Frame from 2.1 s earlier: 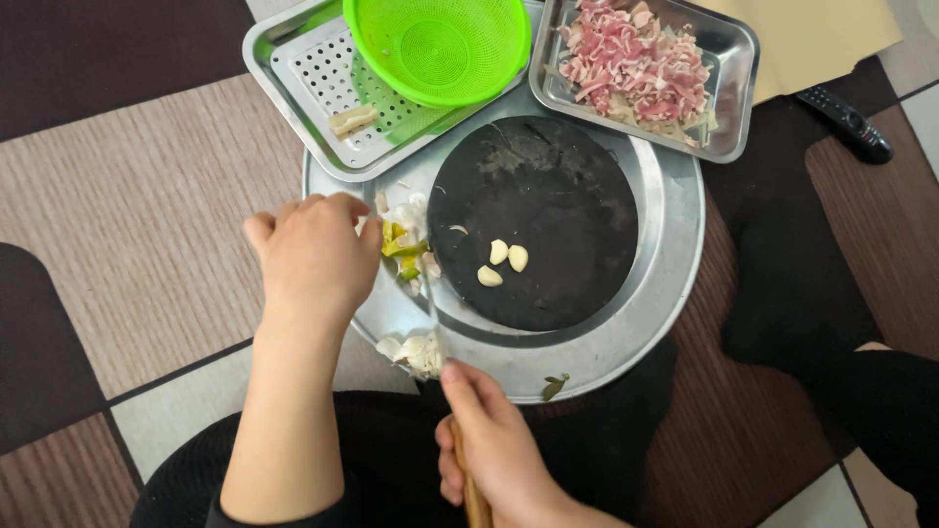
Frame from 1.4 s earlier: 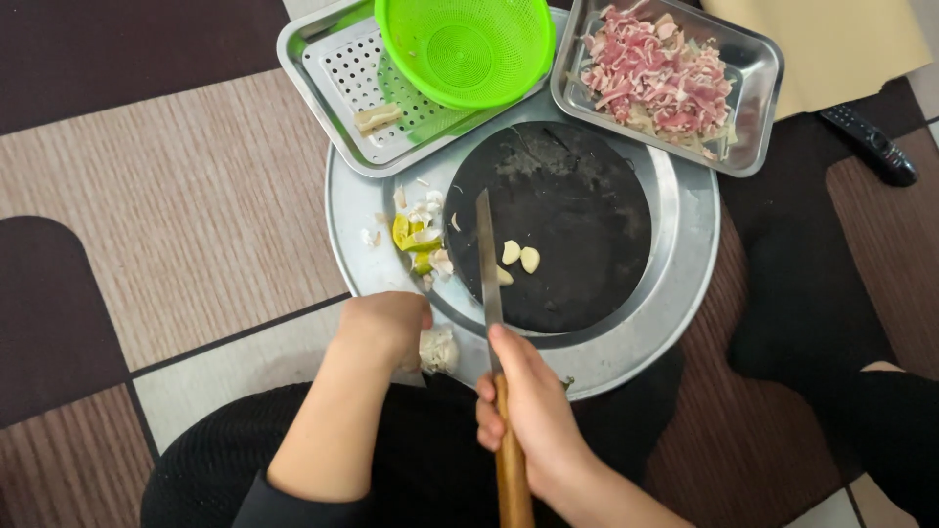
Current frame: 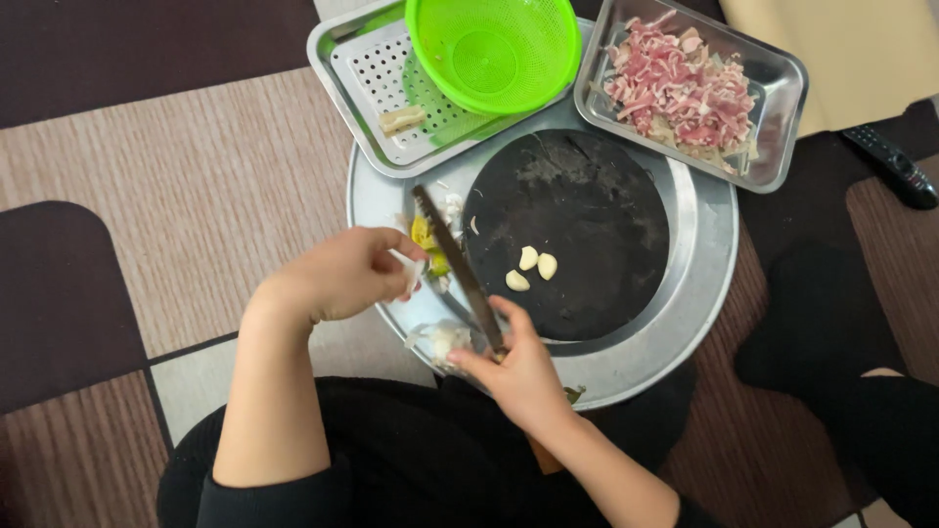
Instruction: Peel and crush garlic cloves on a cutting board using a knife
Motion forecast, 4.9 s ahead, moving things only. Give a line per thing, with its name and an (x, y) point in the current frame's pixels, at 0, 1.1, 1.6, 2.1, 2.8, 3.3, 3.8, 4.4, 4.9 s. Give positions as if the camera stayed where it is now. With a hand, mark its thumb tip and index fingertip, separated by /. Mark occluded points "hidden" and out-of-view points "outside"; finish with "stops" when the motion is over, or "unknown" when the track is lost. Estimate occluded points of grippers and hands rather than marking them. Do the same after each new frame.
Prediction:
large knife with wooden handle: (486, 320) (470, 220) (465, 217) (473, 215) (498, 202) (537, 188) (533, 182) (491, 251) (480, 269)
slender garlic clove: (415, 271) (459, 212) (457, 212) (455, 222) (467, 211) (485, 178) (475, 167) (416, 158) (423, 164)
left hand: (396, 283)/(410, 261) (472, 217)/(480, 211) (477, 218)/(479, 209) (473, 226)/(477, 214) (469, 217)/(474, 201) (473, 177)/(472, 163) (473, 177)/(468, 154) (403, 160)/(411, 144) (423, 171)/(420, 163)
right hand: (446, 359)/(489, 300) (478, 274)/(491, 207) (476, 272)/(486, 207) (484, 264)/(488, 212) (527, 223)/(489, 255) (598, 174)/(559, 268) (594, 175)/(549, 269) (513, 214)/(469, 261) (490, 241)/(471, 256)

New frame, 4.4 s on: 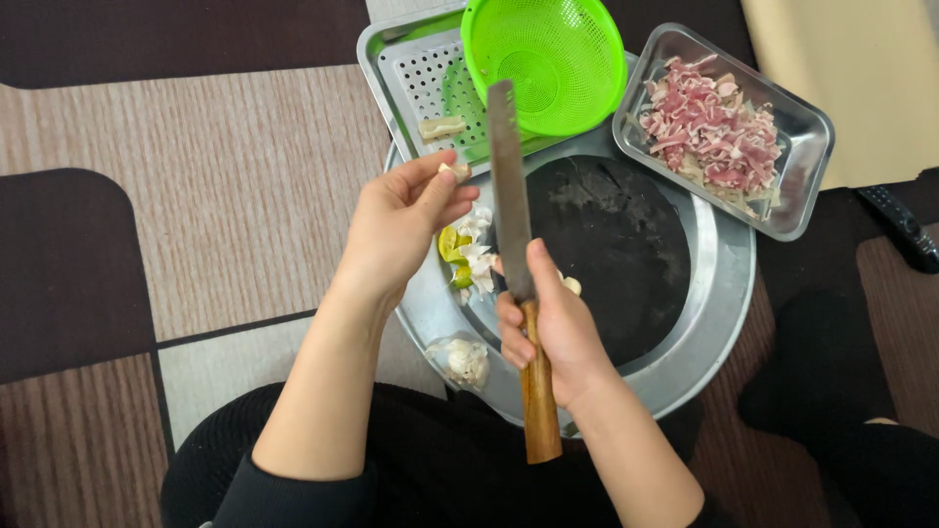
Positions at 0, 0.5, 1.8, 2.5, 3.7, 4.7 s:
large knife with wooden handle: (519, 270) (504, 287) (530, 231) (533, 236) (532, 234) (520, 246)
slender garlic clove: (455, 172) (459, 178) (503, 221) (506, 224) (505, 222) (497, 227)
left hand: (443, 173)/(449, 157) (459, 185)/(454, 176) (498, 223)/(498, 214) (508, 235)/(497, 228) (508, 245)/(498, 227) (500, 246)/(490, 235)
right hand: (546, 237)/(495, 278) (518, 260)/(495, 273) (560, 223)/(537, 320) (563, 233)/(534, 328) (564, 239)/(537, 334) (550, 245)/(526, 338)

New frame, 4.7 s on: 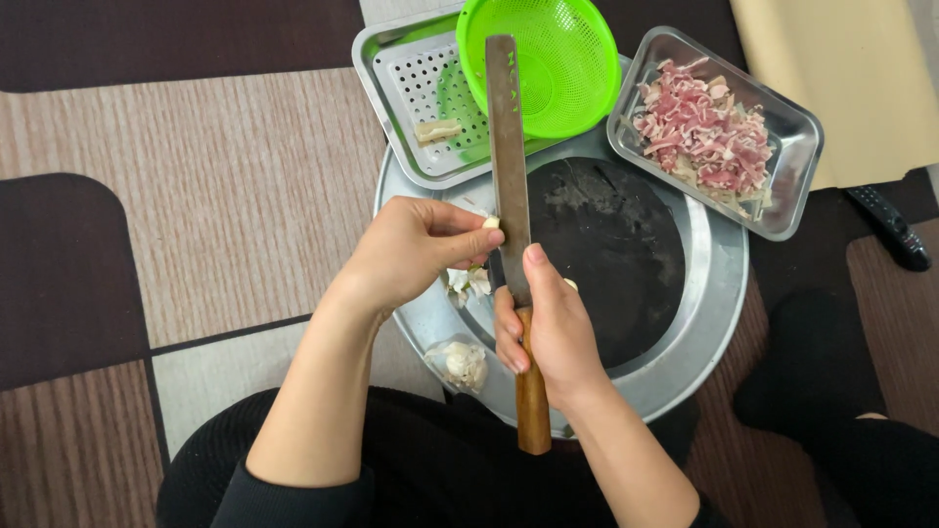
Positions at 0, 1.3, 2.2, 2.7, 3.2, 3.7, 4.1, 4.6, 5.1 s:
large knife with wooden handle: (515, 243) (523, 246) (530, 254) (500, 249) (516, 254) (511, 249) (518, 264) (495, 241) (530, 243)
slender garlic clove: (491, 224) (473, 218) (465, 231) (472, 228) (472, 222) (478, 227) (471, 213) (475, 220) (470, 233)
left hand: (495, 243)/(485, 232) (477, 234)/(469, 212) (462, 238)/(470, 218) (469, 226)/(467, 223) (470, 234)/(467, 215) (479, 243)/(473, 221) (462, 218)/(464, 199) (470, 219)/(468, 213) (464, 230)/(473, 222)
right hand: (545, 242)/(521, 335) (558, 241)/(515, 305) (558, 235)/(521, 306) (521, 264)/(484, 249) (541, 244)/(516, 331) (534, 240)/(504, 308) (543, 253)/(508, 299) (512, 271)/(496, 229) (549, 245)/(506, 302)

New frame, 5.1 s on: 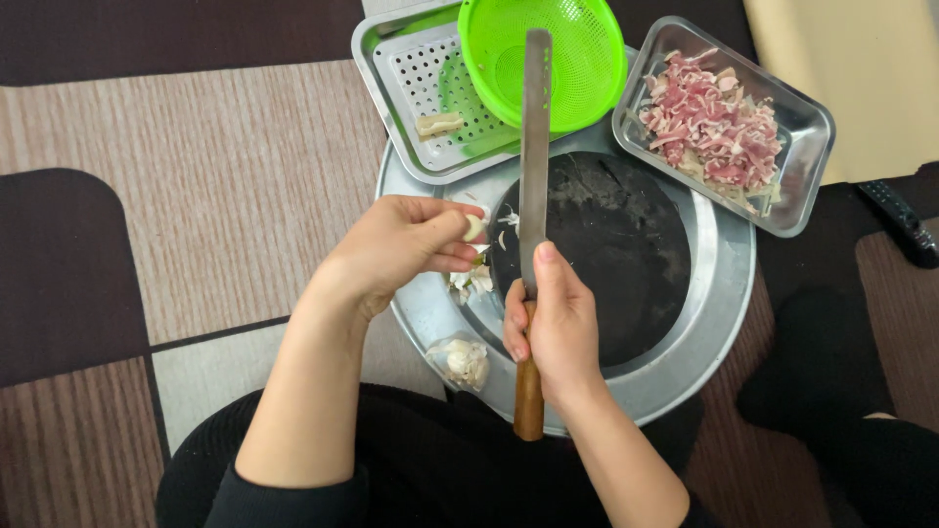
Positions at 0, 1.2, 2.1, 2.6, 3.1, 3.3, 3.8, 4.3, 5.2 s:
large knife with wooden handle: (533, 238) (475, 308) (565, 263) (530, 284) (542, 267) (543, 268) (535, 279) (507, 306) (491, 276)
garlic bulb: (465, 361) (465, 361) (477, 292) (482, 272) (497, 251) (499, 251) (491, 251) (435, 248) (441, 250)
slender garlic clove: (472, 227) (532, 275) stops
left hand: (465, 225)/(475, 216) (523, 236)/(535, 220) (480, 323)/(472, 283) (496, 292)/(481, 263) (518, 265)/(502, 244) (517, 264)/(503, 243) (502, 256)/(482, 249) (448, 271)/(436, 223) (457, 270)/(441, 229)
right hand: (553, 239)/(508, 298) (473, 320)/(473, 301) (548, 287)/(539, 259) (566, 284)/(517, 306) (570, 269)/(531, 345) (572, 263)/(532, 356) (562, 262)/(522, 348) (514, 275)/(510, 355) (497, 259)/(478, 307)

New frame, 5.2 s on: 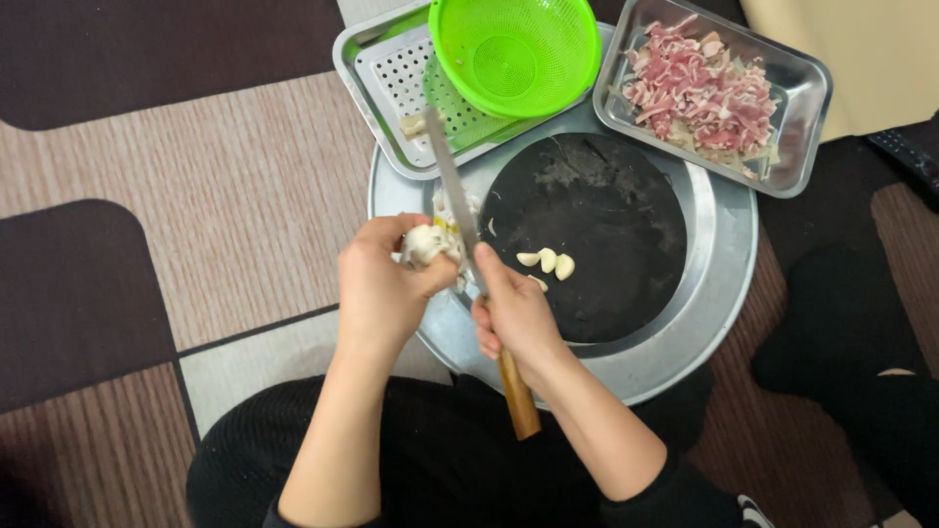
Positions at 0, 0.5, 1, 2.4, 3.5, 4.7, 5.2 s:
large knife with wooden handle: (478, 267) (491, 267) (488, 278) (558, 241) outside (758, 348) (641, 361)
garlic bulb: (427, 245) (421, 246) (443, 252) (460, 303) (465, 359) stops
left hand: (444, 263)/(427, 226) (438, 273)/(428, 226) (443, 281)/(439, 227) (473, 321)/(469, 299) (472, 234)/(466, 226) (528, 489)/(458, 393) (501, 495)/(488, 485)
right hand: (483, 250)/(469, 298) (510, 249)/(501, 338) (502, 248)/(497, 336) (546, 248)/(542, 227) outside (798, 420)/(752, 362) (686, 402)/(645, 356)

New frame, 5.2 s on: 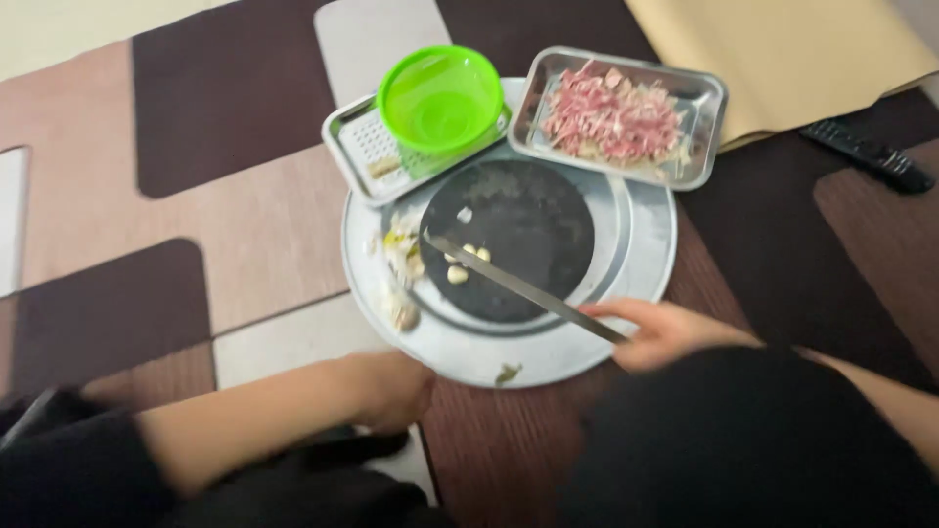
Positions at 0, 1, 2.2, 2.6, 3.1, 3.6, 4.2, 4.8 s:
large knife with wooden handle: (580, 318) outside (579, 306) (548, 325) (555, 323) (555, 313) (581, 326) (564, 347)
plump peeled garlic clove: (483, 257) (483, 257) (527, 247) hidden hidden hidden (546, 215) (546, 215)
small peeled garlic clove: (469, 251) (469, 251) (469, 251) (469, 251) (469, 251) (469, 251) (469, 251) (471, 278)
left hand: (413, 401)/(415, 402) (422, 231)/(413, 218) (519, 278)/(517, 258) (545, 144)/(531, 98) (602, 207)/(570, 153) (611, 212)/(573, 164) (522, 181)/(492, 146) (472, 288)/(457, 282)
right hand: (627, 358)/(583, 314) outside/(835, 463) (585, 370)/(595, 355) (567, 367)/(580, 352) (573, 358)/(585, 351) (572, 361)/(586, 354) (602, 340)/(576, 364) (599, 362)/(575, 393)

